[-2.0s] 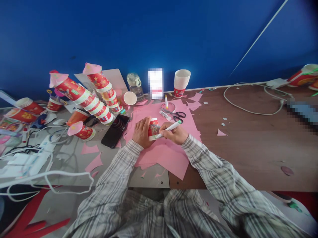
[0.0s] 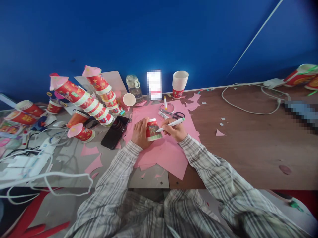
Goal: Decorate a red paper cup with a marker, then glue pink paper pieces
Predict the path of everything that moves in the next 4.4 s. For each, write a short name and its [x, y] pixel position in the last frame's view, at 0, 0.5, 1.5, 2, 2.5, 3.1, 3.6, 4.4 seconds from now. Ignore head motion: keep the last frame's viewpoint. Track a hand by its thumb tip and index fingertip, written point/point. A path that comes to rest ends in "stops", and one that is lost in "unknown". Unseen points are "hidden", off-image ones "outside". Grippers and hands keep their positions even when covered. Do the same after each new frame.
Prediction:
right hand: [163, 125]/[162, 127] [163, 123]/[161, 125] [166, 119]/[165, 122] [165, 122]/[164, 125] [162, 127]/[161, 130] stops

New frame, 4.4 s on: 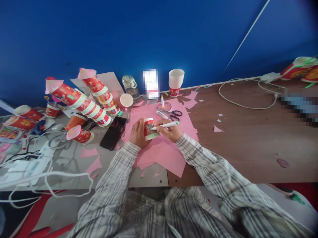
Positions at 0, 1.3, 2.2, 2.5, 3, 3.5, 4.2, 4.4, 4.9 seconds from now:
red paper cup with green marks: [151, 129] [149, 128] [150, 129] [150, 129] [150, 128] [150, 129] [145, 124] [144, 123] [151, 123]
left hand: [154, 135]/[144, 118] [153, 134]/[143, 118] [153, 134]/[143, 119] [152, 134]/[143, 119] [153, 134]/[142, 118] [153, 134]/[143, 118] [148, 130]/[133, 115] [147, 130]/[133, 115] [154, 136]/[139, 117]
right hand: [158, 128]/[156, 129] [156, 130]/[155, 131] [160, 123]/[158, 125] [160, 123]/[159, 124] [161, 125]/[161, 127] [160, 127]/[161, 129] [158, 126]/[158, 116] [155, 133]/[154, 118] [161, 129]/[160, 114]

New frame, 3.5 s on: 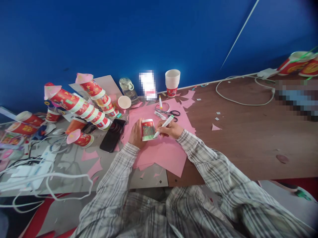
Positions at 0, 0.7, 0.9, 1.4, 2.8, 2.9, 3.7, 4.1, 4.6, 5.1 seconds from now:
red paper cup with green marks: [148, 130] [142, 125] [142, 125] [149, 124] [140, 124] [139, 123] [141, 123] stops
white marker with green end: [163, 126] [164, 125] [160, 129] [163, 127] [162, 128] [169, 123] [155, 114] [156, 115] [154, 116] [153, 117]
left hand: [151, 135]/[140, 119] [146, 131]/[130, 117] [145, 131]/[130, 117] [152, 137]/[137, 118] [138, 132]/[141, 119] [136, 132]/[140, 119] [136, 126]/[143, 119] stops
right hand: [158, 128]/[158, 130] [156, 127]/[155, 117] [153, 134]/[151, 119] [159, 129]/[158, 115] [157, 130]/[156, 117] [163, 122]/[162, 115] [152, 115]/[151, 118] [150, 119]/[149, 120] [149, 121]/[148, 121] [147, 121]/[148, 121]

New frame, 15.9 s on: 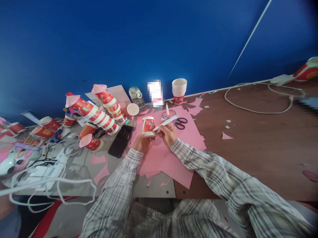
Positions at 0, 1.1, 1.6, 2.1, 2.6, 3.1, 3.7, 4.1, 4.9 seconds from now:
white marker with green end: [165, 123] [167, 127] stops

